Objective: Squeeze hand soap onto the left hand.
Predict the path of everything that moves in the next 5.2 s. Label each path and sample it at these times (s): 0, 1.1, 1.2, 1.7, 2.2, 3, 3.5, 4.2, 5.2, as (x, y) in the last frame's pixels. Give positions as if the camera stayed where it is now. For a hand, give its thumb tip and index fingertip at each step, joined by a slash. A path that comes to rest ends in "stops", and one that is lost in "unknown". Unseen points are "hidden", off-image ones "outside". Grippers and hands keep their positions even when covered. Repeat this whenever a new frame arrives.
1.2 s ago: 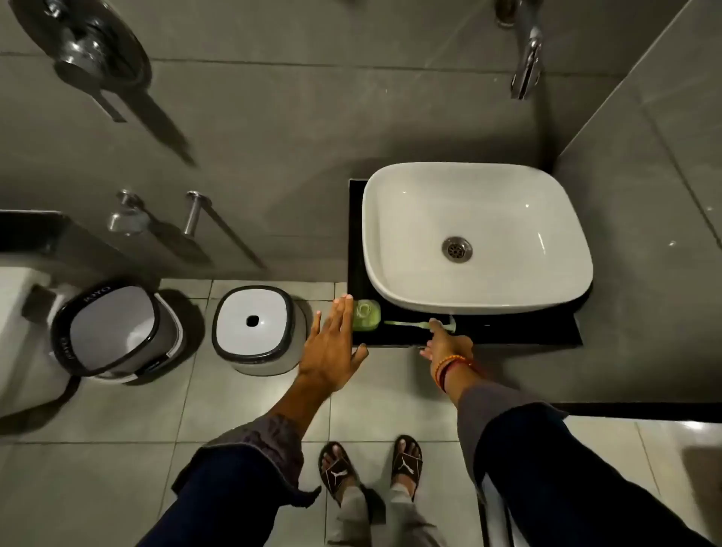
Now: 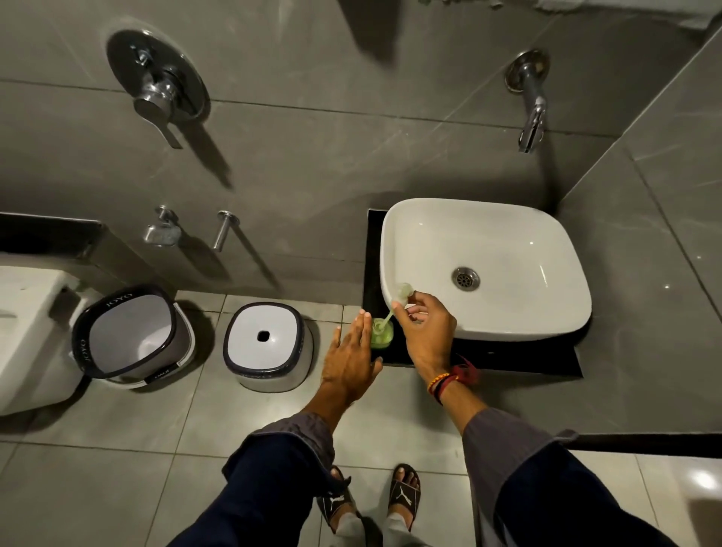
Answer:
soap pump head with dip tube: (399, 299) (377, 320) stops
right hand: (395, 302)/(408, 297) (366, 319)/(381, 310) (367, 325)/(378, 314) (364, 325)/(388, 296) (367, 322)/(377, 316) (367, 322)/(383, 306) (371, 327)/(383, 316) (372, 321)/(384, 316) (371, 319)/(386, 321)

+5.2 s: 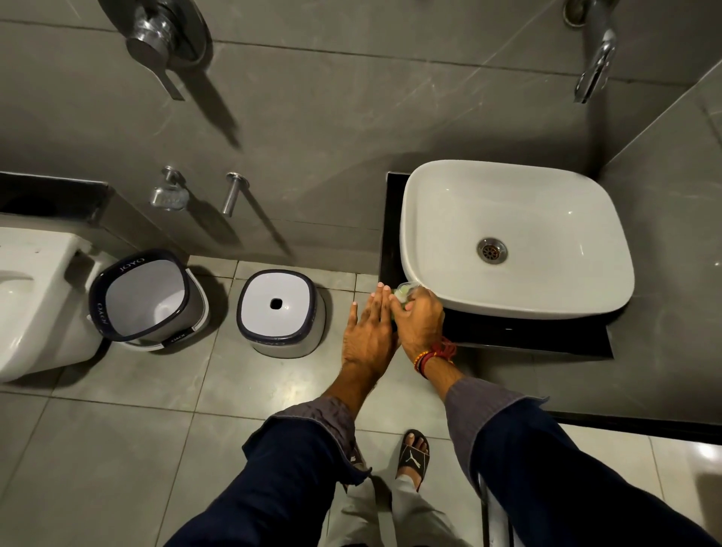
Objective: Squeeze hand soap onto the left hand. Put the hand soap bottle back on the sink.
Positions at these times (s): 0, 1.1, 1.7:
right hand: (391, 293)/(407, 296) (399, 317)/(409, 303) (407, 330)/(411, 295)

